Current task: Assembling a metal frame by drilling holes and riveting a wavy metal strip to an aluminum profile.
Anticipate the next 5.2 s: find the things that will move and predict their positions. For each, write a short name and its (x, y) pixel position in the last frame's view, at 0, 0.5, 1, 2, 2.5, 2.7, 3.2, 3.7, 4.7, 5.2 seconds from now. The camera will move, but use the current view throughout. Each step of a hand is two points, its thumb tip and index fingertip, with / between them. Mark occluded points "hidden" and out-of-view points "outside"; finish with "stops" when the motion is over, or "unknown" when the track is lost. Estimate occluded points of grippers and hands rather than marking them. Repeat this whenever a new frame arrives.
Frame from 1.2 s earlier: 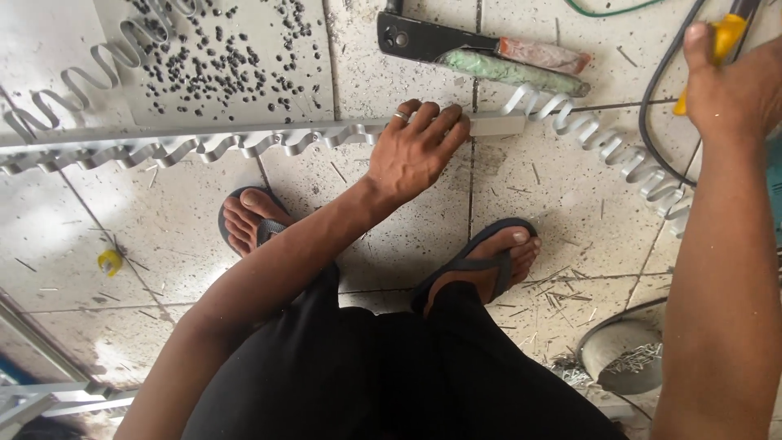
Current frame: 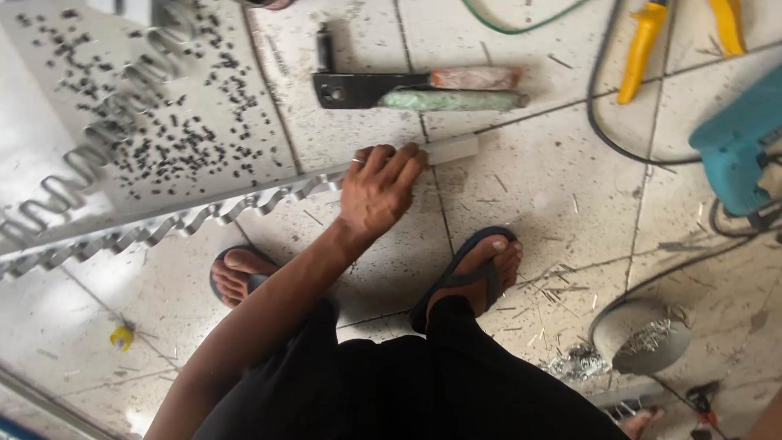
teal corded Makita drill: (743, 134) (743, 134) (743, 134) hidden hidden hidden (549, 262) (545, 258) (476, 260) (474, 260)
aluminum profile with attached wavy strip: (244, 205) (225, 207) (240, 205) (232, 214) (255, 212) (263, 209) (253, 209) (252, 209) (240, 198) (234, 204)
left hand: (405, 162)/(422, 159) (410, 164)/(420, 160) (419, 167)/(426, 159) (416, 168)/(425, 160) (425, 171)/(431, 164) (424, 172)/(432, 165) (413, 172)/(430, 160) stops

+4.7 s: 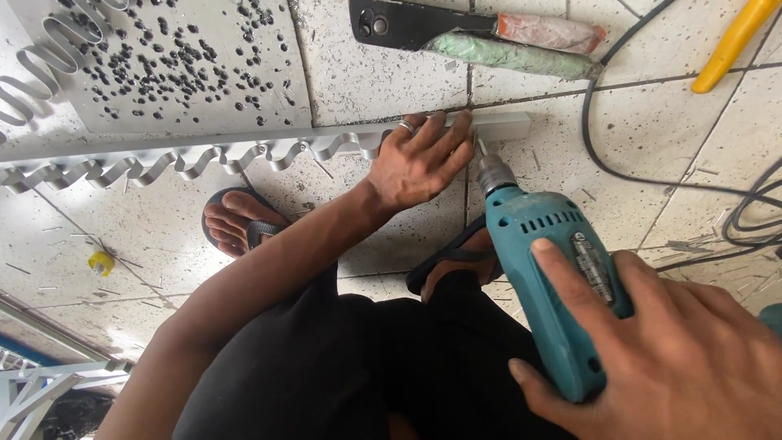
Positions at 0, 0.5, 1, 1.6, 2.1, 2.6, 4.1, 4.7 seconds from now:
teal corded Makita drill: (556, 281) (560, 287) (549, 284) (550, 330) outside outside (595, 433) (670, 347)
aluminum profile with attached wavy strip: (263, 148) (263, 147) (267, 146) (251, 135) (232, 135) (193, 133) (227, 126) (227, 126)
left hand: (462, 136)/(471, 131) (459, 135)/(474, 129) (461, 142)/(472, 129) (456, 145)/(473, 125) (457, 160)/(473, 144) (403, 237)/(405, 212) (595, 298)/(634, 225) (670, 221)/(655, 240)
right hand: (521, 376)/(542, 239) (531, 369)/(553, 228) (519, 372)/(550, 227) (536, 360)/(547, 225) unknown

